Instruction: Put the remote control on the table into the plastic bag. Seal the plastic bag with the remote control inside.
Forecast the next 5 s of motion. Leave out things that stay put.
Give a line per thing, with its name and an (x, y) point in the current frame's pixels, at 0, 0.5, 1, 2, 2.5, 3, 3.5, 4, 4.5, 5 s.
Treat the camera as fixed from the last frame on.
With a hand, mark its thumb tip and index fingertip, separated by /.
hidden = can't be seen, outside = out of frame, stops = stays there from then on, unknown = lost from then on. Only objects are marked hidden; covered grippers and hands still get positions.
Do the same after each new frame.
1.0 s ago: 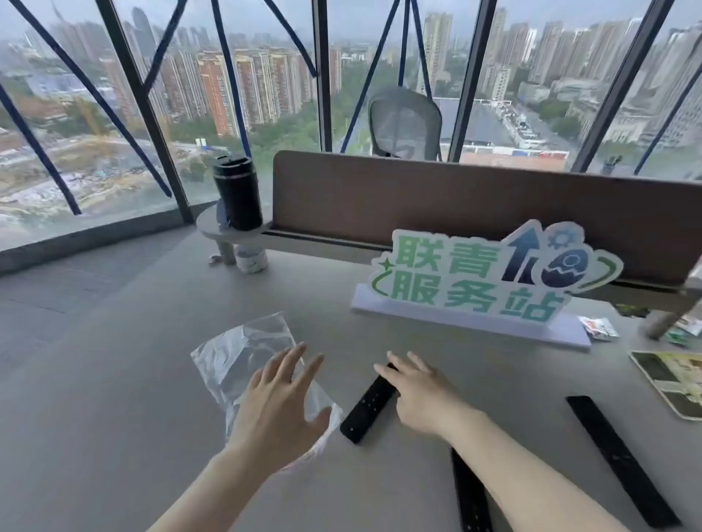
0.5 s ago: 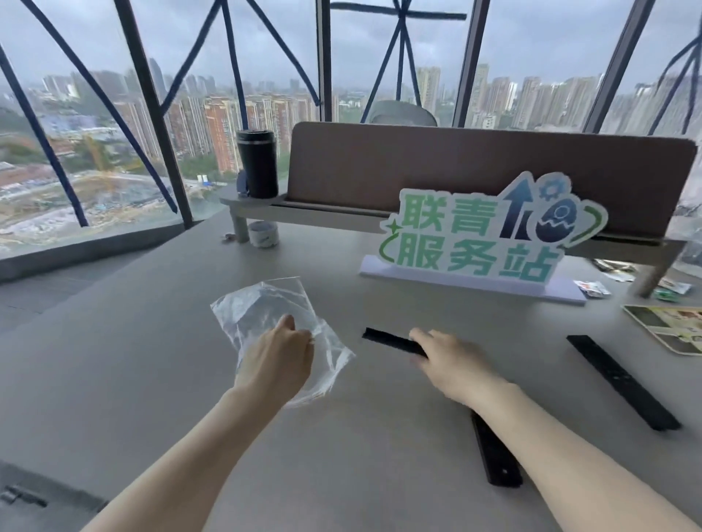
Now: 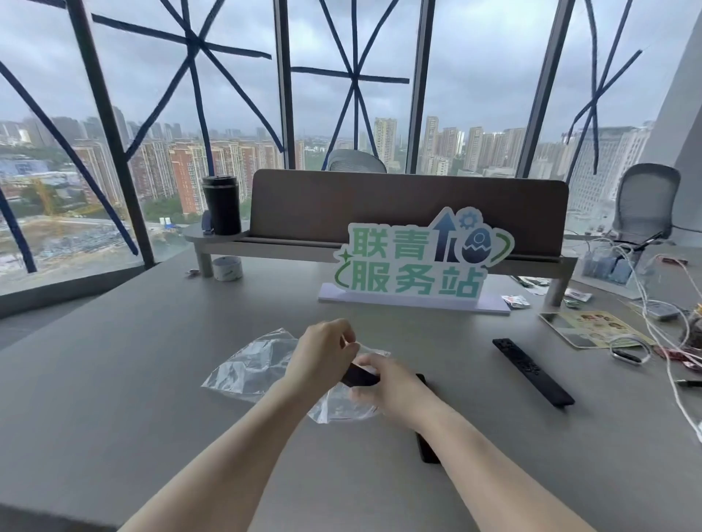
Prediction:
clear plastic zip bag: (287, 375) (289, 377) (328, 369) (346, 390) (340, 394) (352, 386) (413, 364) (458, 376) (472, 371) (458, 361)
short black remote control: (355, 375) (391, 424) (391, 424) (391, 424) (391, 424) hidden hidden hidden hidden hidden
black remote control: (427, 422) (417, 416) (411, 401) (383, 398) hidden hidden hidden hidden hidden hidden
long black remote control: (533, 372) (533, 372) (533, 372) (516, 384) (383, 405) hidden hidden hidden hidden hidden
left hand: (352, 344)/(351, 343) (329, 367)/(339, 361) (398, 332)/(401, 341) (376, 363)/(381, 371) (368, 367)/(370, 378) (324, 412)/(348, 393) (353, 280)/(354, 264) (382, 277)/(380, 283) (435, 262)/(433, 268) (413, 248)/(417, 254)
right hand: (357, 392)/(352, 376) (415, 434)/(439, 432) (427, 398)/(439, 418) (552, 395)/(566, 412) (438, 397)/(433, 383) (442, 366)/(429, 367) (483, 253)/(479, 268) (520, 248)/(522, 257) (440, 260)/(446, 268) (446, 251)/(450, 263)

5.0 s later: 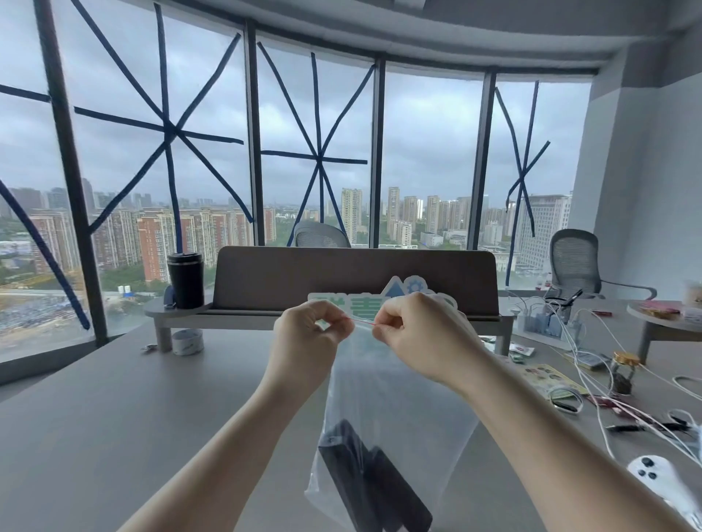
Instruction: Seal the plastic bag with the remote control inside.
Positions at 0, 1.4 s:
clear plastic zip bag: (389, 422) (240, 362)
left hand: (349, 322)/(350, 328) (183, 304)/(185, 298)
right hand: (374, 324)/(379, 334) (291, 287)/(294, 299)

